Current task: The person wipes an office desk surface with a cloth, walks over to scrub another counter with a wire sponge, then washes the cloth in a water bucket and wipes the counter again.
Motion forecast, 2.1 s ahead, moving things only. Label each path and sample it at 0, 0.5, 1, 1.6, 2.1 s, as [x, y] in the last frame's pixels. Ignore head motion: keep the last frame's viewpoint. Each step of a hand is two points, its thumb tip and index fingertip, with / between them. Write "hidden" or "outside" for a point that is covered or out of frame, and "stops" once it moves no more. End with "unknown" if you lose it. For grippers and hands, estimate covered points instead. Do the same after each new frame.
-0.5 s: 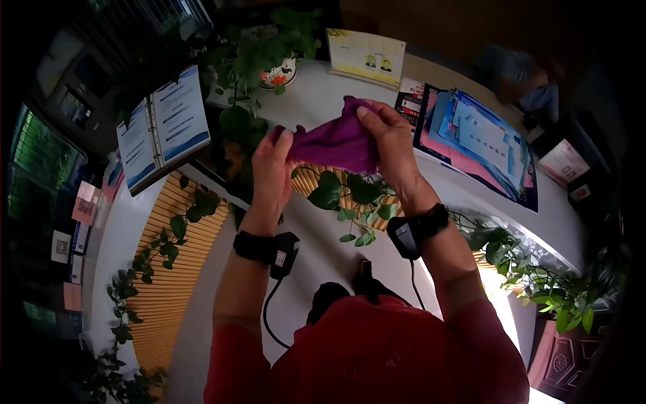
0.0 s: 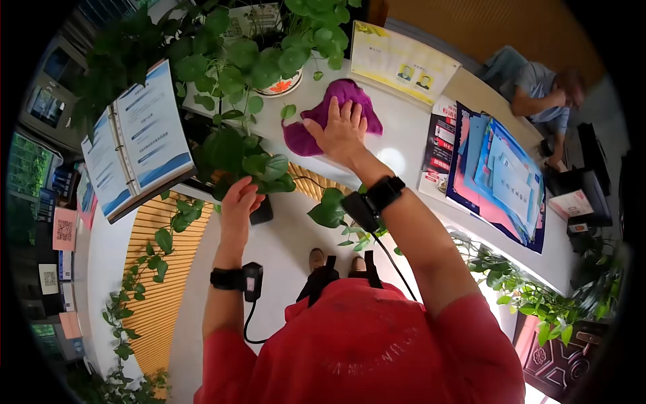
purple cloth: [335, 116] [327, 113] [291, 117] [252, 122] [303, 113]
left hand: [251, 194]/[250, 181] [210, 245]/[213, 238] [221, 246]/[225, 239] [221, 254]/[226, 247] [212, 261]/[216, 254]
right hand: [314, 125]/[339, 100] [316, 92]/[321, 85] [289, 131]/[281, 117] [249, 126]/[246, 123] [314, 97]/[311, 94]

